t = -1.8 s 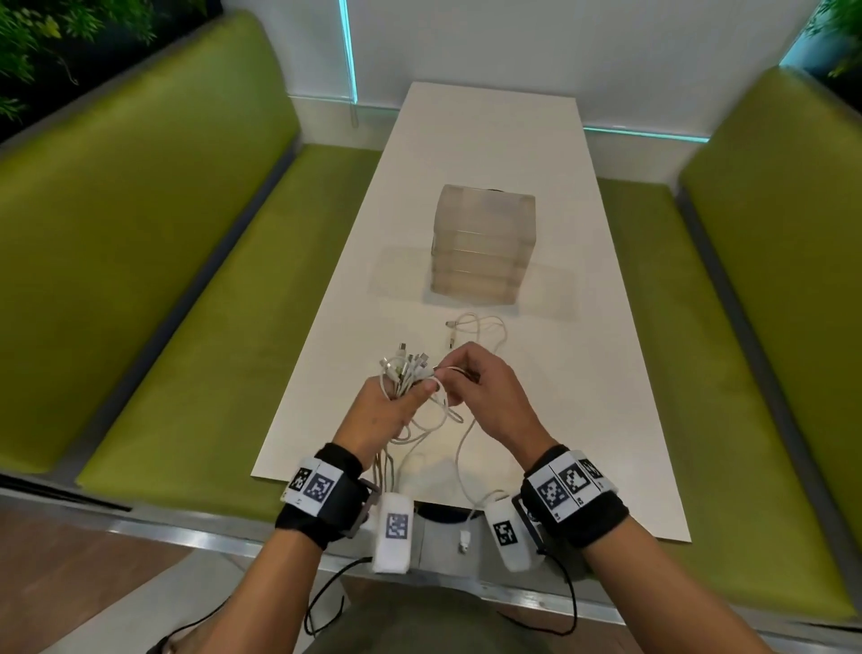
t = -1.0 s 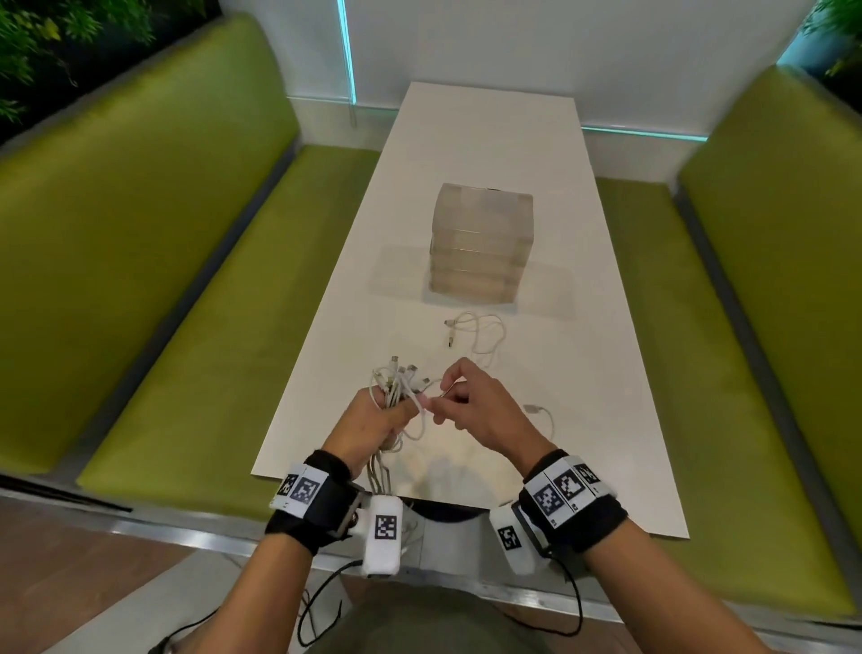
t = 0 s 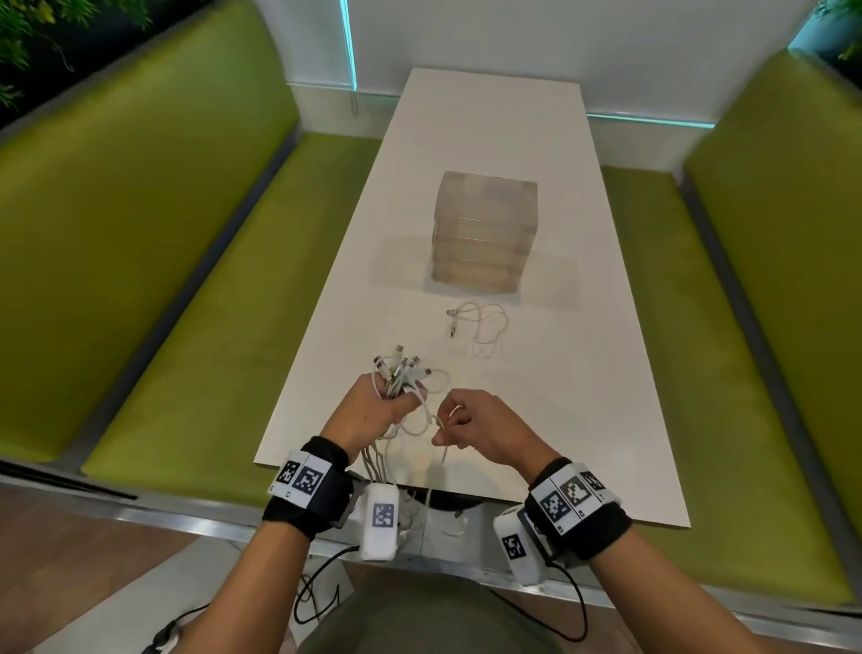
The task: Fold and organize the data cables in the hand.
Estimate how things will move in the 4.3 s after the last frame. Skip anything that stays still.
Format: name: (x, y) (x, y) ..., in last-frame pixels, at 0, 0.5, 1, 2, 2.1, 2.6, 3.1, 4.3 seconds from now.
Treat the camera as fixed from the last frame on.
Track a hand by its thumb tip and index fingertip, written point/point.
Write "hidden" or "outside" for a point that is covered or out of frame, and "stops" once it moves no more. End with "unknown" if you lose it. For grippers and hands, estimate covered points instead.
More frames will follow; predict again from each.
bundle of white data cables: (399, 386) (402, 393) (393, 389) (380, 383) (380, 383) (395, 380) (378, 373) (426, 378)
single white data cable: (480, 324) (480, 324) (480, 324) (480, 324) (480, 324) (480, 324) (480, 324) (487, 399)
left hand: (423, 391)/(426, 395) (426, 396)/(429, 395) (424, 389)/(415, 389) (403, 351)/(404, 374) (399, 351)/(397, 375) (412, 343)/(402, 377) (396, 342)/(401, 361) (456, 377)/(454, 384)
right hand: (439, 439)/(445, 425) (492, 399)/(460, 360) (446, 430)/(438, 419) (462, 494)/(455, 504) (472, 491)/(467, 493) (407, 495)/(390, 458) (471, 356)/(479, 339) (466, 362)/(468, 362)

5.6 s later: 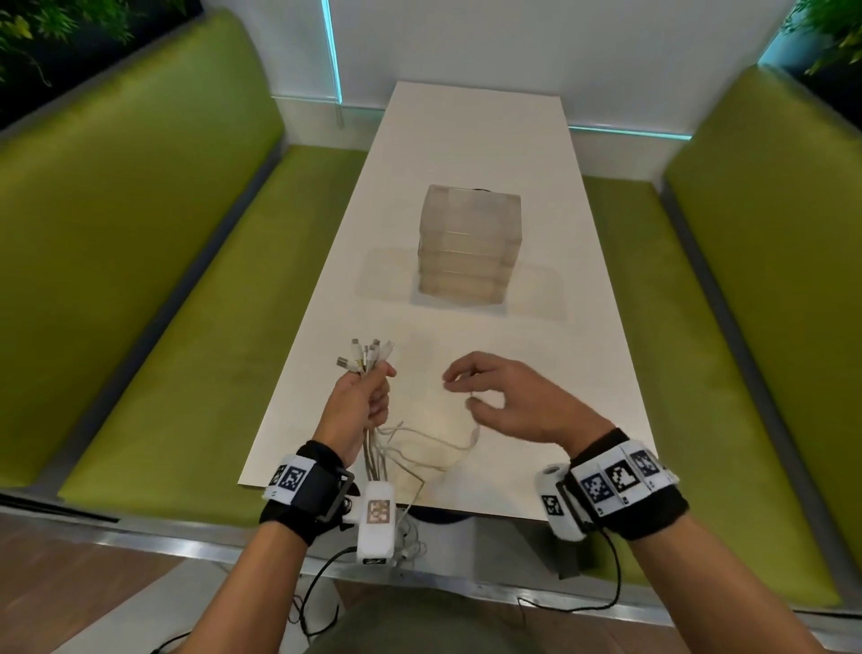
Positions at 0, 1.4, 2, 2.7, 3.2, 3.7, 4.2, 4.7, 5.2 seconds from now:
bundle of white data cables: (368, 391) (377, 399) (376, 395) (406, 392) (408, 396) (445, 381) (452, 382) (455, 385) (433, 435)
single white data cable: (451, 440) (422, 416) (425, 451) hidden hidden hidden hidden hidden hidden
left hand: (382, 364)/(392, 377) (386, 359)/(394, 376) (376, 341)/(392, 352) (429, 353)/(436, 374) (437, 357)/(434, 380) (455, 399)/(415, 318) (467, 398)/(431, 320) (451, 401)/(446, 400) (459, 422)/(458, 444)
right hand: (467, 397)/(445, 388) (440, 405)/(440, 405) (420, 501)/(415, 504) (386, 474)/(388, 422) (392, 487)/(392, 446) (424, 370)/(419, 377) (436, 369)/(436, 383) (446, 357)/(434, 374) (455, 437)/(459, 435)

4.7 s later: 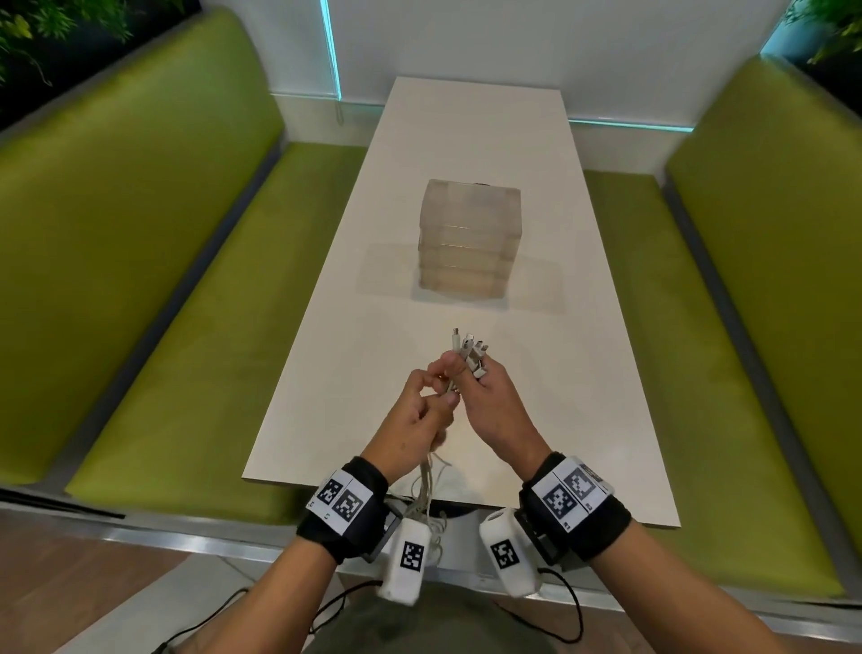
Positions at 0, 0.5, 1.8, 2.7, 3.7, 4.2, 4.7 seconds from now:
bundle of white data cables: (455, 378) (434, 427) (458, 370) (477, 373) (458, 369) (458, 396) (483, 353)
left hand: (452, 394)/(447, 392) (459, 415)/(459, 436) (458, 382)/(455, 416) (488, 387)/(486, 341) (444, 326)/(460, 336) (461, 324)/(469, 318) (462, 342)/(474, 319)
right hand: (446, 349)/(435, 366) (456, 430)/(461, 428) (489, 339)/(504, 357) (505, 340)/(519, 356) (440, 376)/(433, 368) (444, 400)/(439, 422) (471, 359)/(459, 388)

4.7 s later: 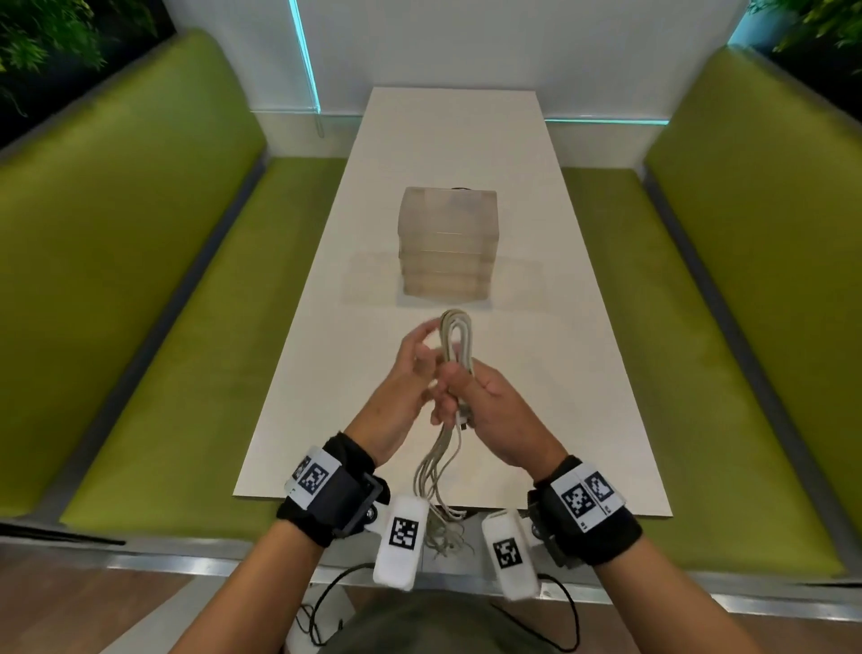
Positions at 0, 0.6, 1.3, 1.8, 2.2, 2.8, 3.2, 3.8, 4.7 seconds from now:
bundle of white data cables: (457, 356) (490, 324) (460, 421) (468, 452) (466, 456) (475, 364) (450, 363) (430, 398) (417, 438)
left hand: (432, 347)/(448, 323) (454, 402)/(446, 435) (444, 389)/(477, 451) (476, 446)/(465, 482) (475, 450)/(450, 488) (440, 416)/(437, 440) (381, 355)/(431, 384) (393, 358)/(443, 369) (438, 356)/(426, 412)
right hand: (446, 363)/(436, 393) (480, 320)/(475, 345) (479, 446)/(480, 449) (458, 474)/(457, 477) (450, 476)/(460, 481) (480, 374)/(516, 386) (444, 376)/(460, 400) (407, 422)/(422, 417) (404, 447)/(391, 464)

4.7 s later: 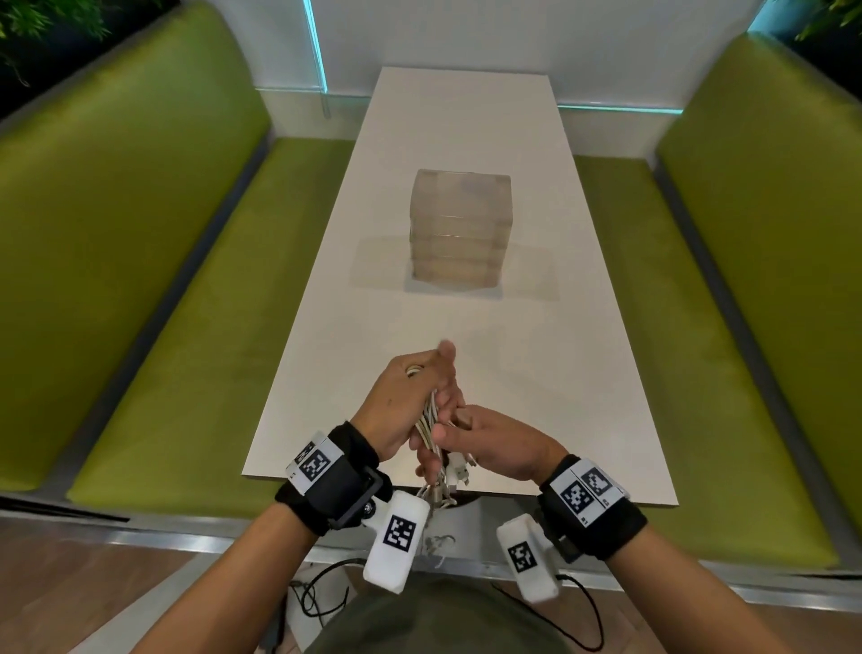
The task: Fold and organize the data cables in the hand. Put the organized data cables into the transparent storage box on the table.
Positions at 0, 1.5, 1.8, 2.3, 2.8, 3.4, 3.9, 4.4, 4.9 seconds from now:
bundle of white data cables: (434, 421) (499, 345) (504, 344) (463, 408) (459, 460) (471, 456) (467, 381) (454, 363) (448, 379)
left hand: (458, 339)/(444, 395) (466, 427)/(459, 468) (471, 428)/(458, 466) (461, 431)/(475, 451) (496, 459)/(477, 487) (490, 450)/(471, 488) (441, 421)/(439, 437) (413, 347)/(445, 345) (430, 341)/(453, 346)
right hand: (420, 430)/(406, 447) (475, 358)/(486, 375) (480, 361)/(498, 381) (478, 447)/(477, 410) (487, 475)/(475, 478) (470, 486)/(475, 485) (475, 406)/(498, 407) (448, 382)/(451, 392) (432, 401)/(440, 399)

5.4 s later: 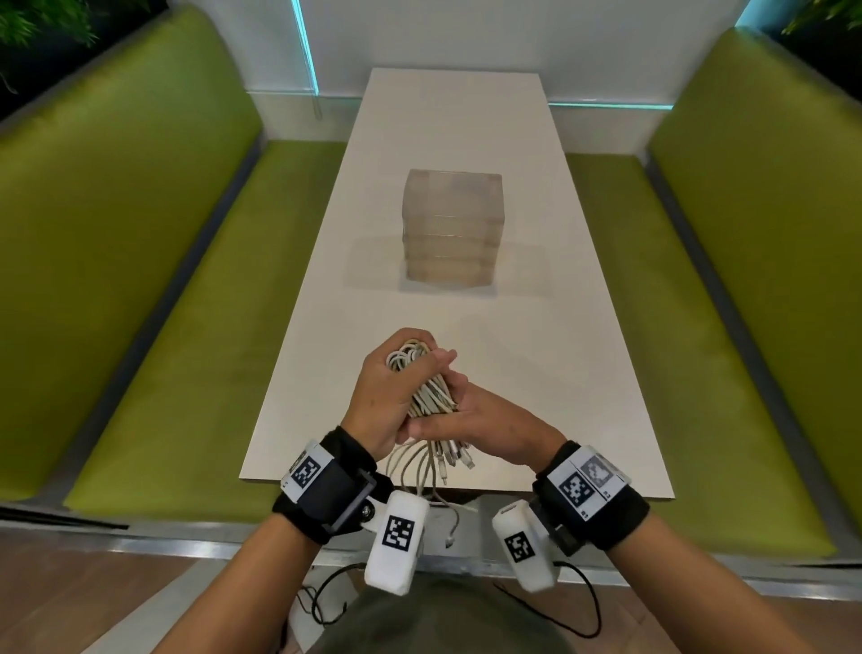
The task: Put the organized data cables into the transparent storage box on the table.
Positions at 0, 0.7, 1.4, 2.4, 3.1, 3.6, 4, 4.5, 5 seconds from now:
bundle of white data cables: (427, 395) (438, 409) (495, 338) (502, 328) (468, 414) (453, 462) (456, 459) (460, 394) (474, 371)
left hand: (448, 356)/(437, 354) (460, 360)/(452, 368) (469, 406)/(467, 435) (454, 412)/(446, 436) (450, 402)/(472, 440) (474, 474)/(463, 492) (473, 470)/(466, 483) (448, 431)/(459, 440) (430, 413)/(451, 437)
right hand: (408, 426)/(396, 417) (413, 437)/(424, 458) (461, 339)/(473, 365) (468, 334)/(479, 357) (482, 447)/(485, 450) (460, 502)/(473, 487) (464, 484)/(469, 485) (472, 425)/(482, 424) (478, 402)/(494, 403)

